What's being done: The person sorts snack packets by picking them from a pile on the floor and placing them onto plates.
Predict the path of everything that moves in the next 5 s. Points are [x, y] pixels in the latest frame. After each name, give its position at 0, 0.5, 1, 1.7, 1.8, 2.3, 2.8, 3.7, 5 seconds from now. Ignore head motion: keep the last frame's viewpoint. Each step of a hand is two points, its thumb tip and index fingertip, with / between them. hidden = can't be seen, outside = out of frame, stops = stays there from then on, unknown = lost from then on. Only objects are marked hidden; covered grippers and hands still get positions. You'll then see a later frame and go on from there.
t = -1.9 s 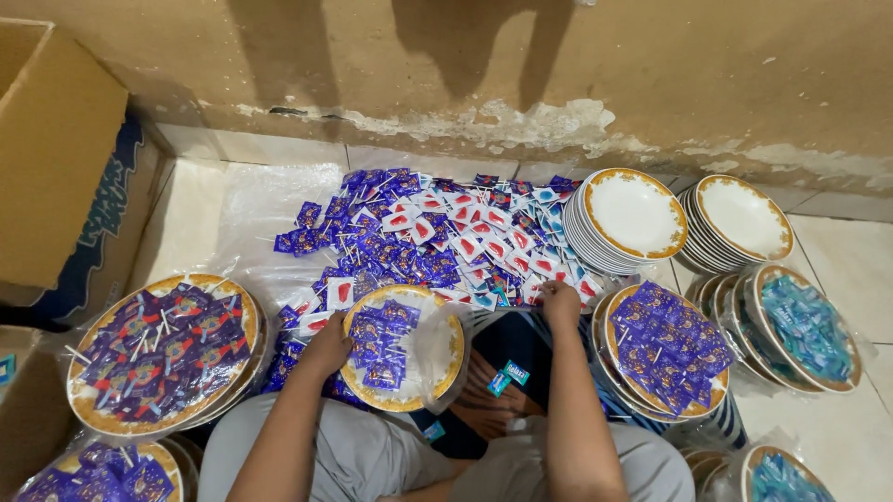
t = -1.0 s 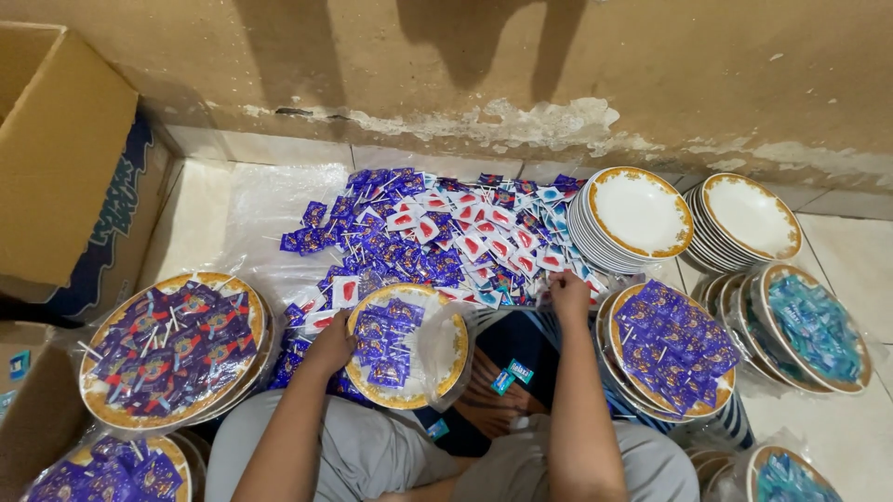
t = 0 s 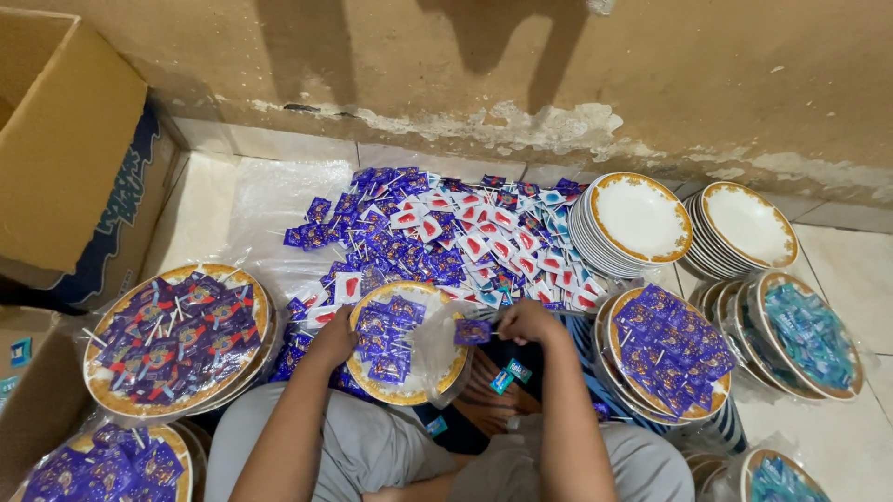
purple lollipop packet: [472, 332] [408, 314] hidden hidden hidden hidden hidden hidden hidden
purple lollipop packet: hidden hidden hidden hidden hidden [514, 311] [432, 345] hidden hidden
right hand: [503, 336]/[499, 330] [437, 328]/[433, 323] [518, 290]/[516, 290] [516, 290]/[522, 289] [524, 275]/[525, 275] [546, 315]/[548, 312] [461, 341]/[456, 339] [528, 283]/[524, 278] [532, 320]/[534, 314]

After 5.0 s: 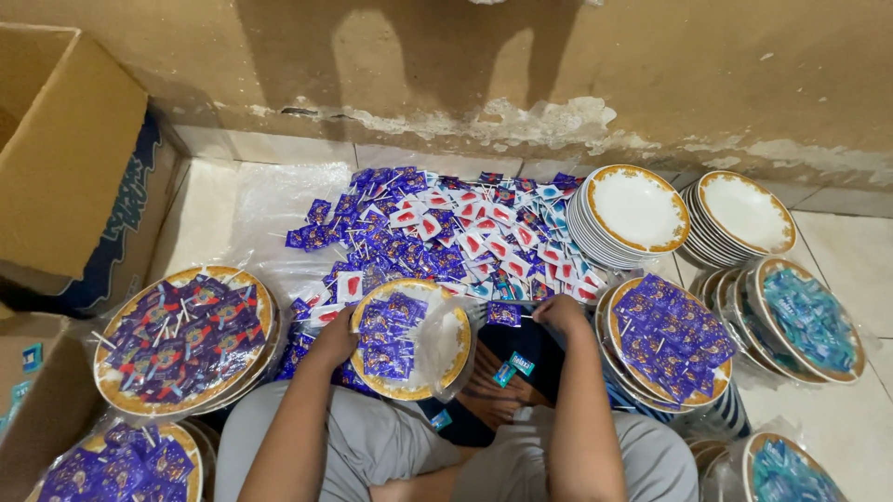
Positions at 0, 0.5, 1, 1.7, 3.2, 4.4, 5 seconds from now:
purple lollipop packet: [502, 314] [412, 344] hidden hidden hidden hidden hidden
right hand: [533, 319]/[534, 313] [451, 342]/[448, 337] [437, 343]/[435, 344] [502, 283]/[507, 281] [449, 335]/[455, 335] [501, 245]/[498, 241] [539, 258]/[539, 265]

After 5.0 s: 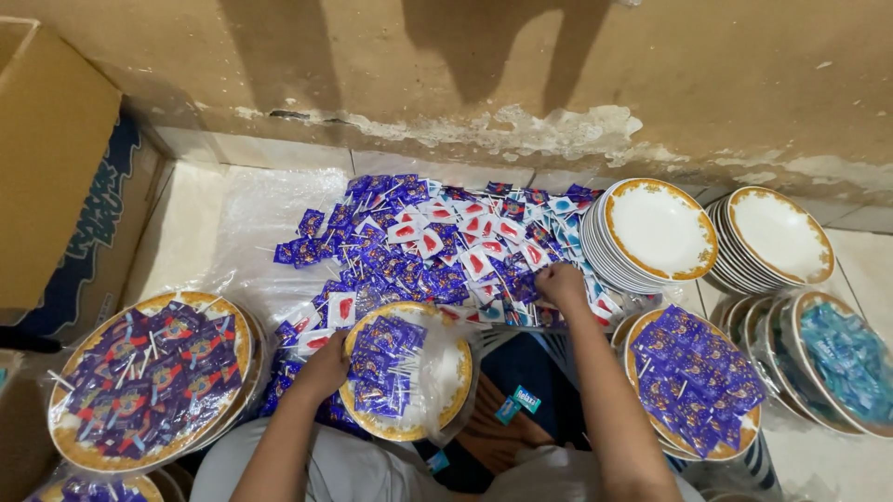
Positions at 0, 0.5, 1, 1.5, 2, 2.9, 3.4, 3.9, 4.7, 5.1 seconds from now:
purple lollipop packet: [525, 286] [478, 346] [396, 369] hidden hidden hidden hidden hidden hidden hidden
purple lollipop packet: hidden hidden hidden hidden hidden hidden hidden hidden [536, 313] [446, 382]
right hand: [545, 276]/[545, 282] [506, 346]/[502, 342] [434, 369]/[434, 370] [488, 287]/[483, 288] [480, 285]/[477, 270] [438, 382]/[440, 375] [487, 310]/[485, 308] [443, 269]/[438, 260] [540, 312]/[545, 297] [451, 376]/[456, 367]

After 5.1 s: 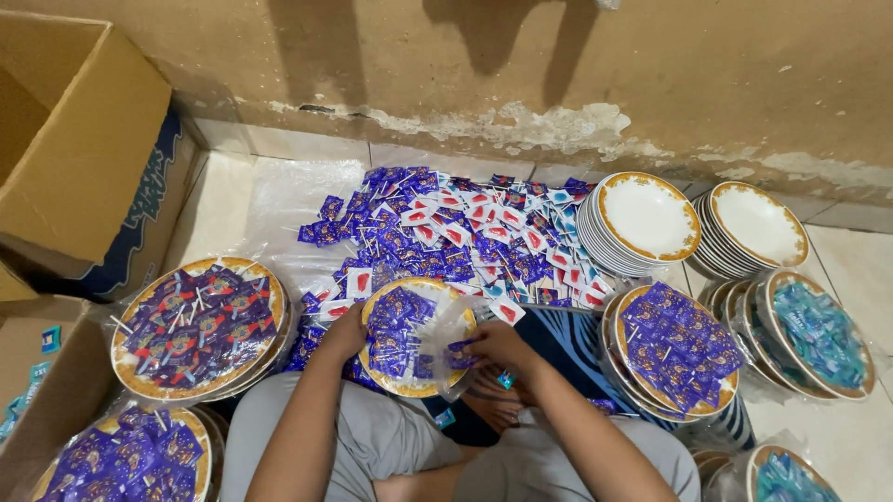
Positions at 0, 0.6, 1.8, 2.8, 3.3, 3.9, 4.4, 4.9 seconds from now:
purple lollipop packet: hidden hidden hidden [514, 302] [421, 338] hidden hidden hidden
right hand: [464, 349]/[468, 342] [503, 313]/[508, 314] [451, 352]/[449, 349] [521, 297]/[521, 287] [446, 345]/[446, 336] [446, 344]/[452, 349] [504, 270]/[500, 266] [484, 269]/[487, 247]

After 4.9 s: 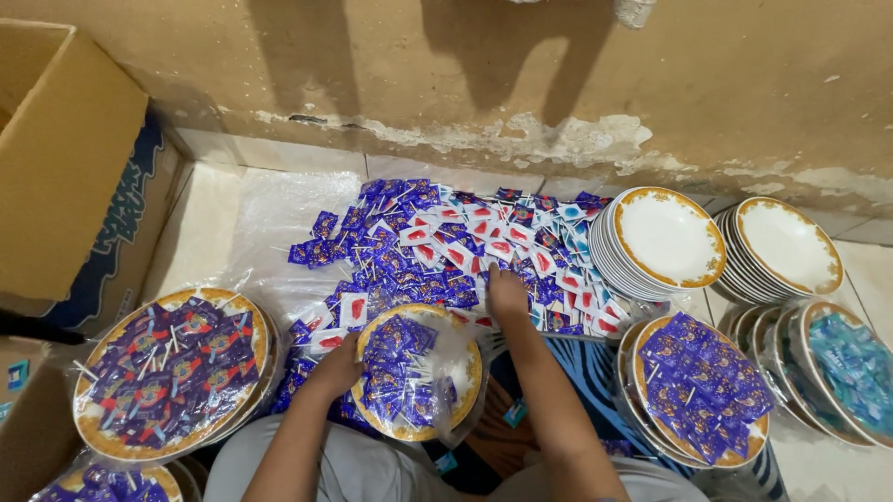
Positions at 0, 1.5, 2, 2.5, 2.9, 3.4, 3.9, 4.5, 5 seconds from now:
right hand: [490, 289]/[493, 265] [521, 373]/[522, 368] [457, 405]/[453, 399] [501, 333]/[487, 326] [503, 335]/[496, 329] [526, 344]/[523, 342] [447, 393]/[451, 378] [468, 379]/[461, 378] [495, 339]/[491, 332]

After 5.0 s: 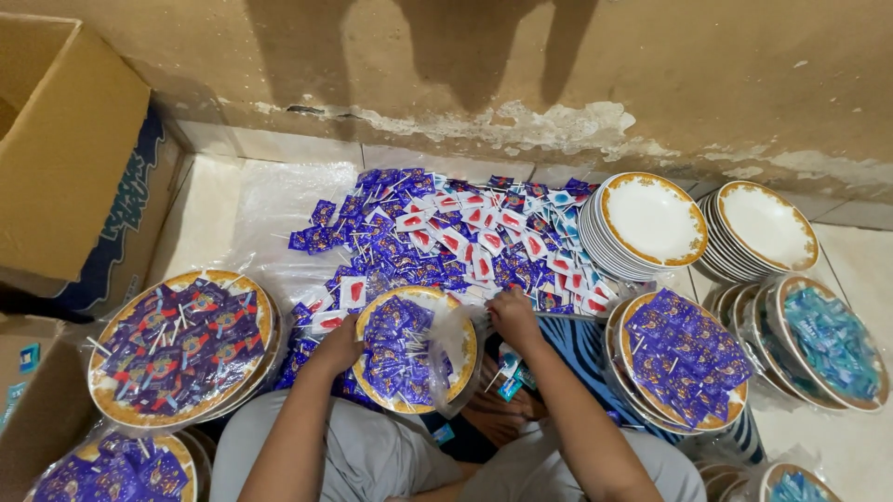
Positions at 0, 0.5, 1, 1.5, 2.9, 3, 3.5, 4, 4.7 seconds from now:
purple lollipop packet: hidden [482, 342] [434, 343] hidden hidden hidden hidden hidden hidden
right hand: [492, 313]/[488, 307] [487, 342]/[486, 329] [443, 347]/[448, 341] [484, 315]/[488, 317] [447, 342]/[450, 326] [443, 344]/[450, 326] [441, 349]/[445, 347] [481, 288]/[478, 277] [495, 289]/[497, 290]

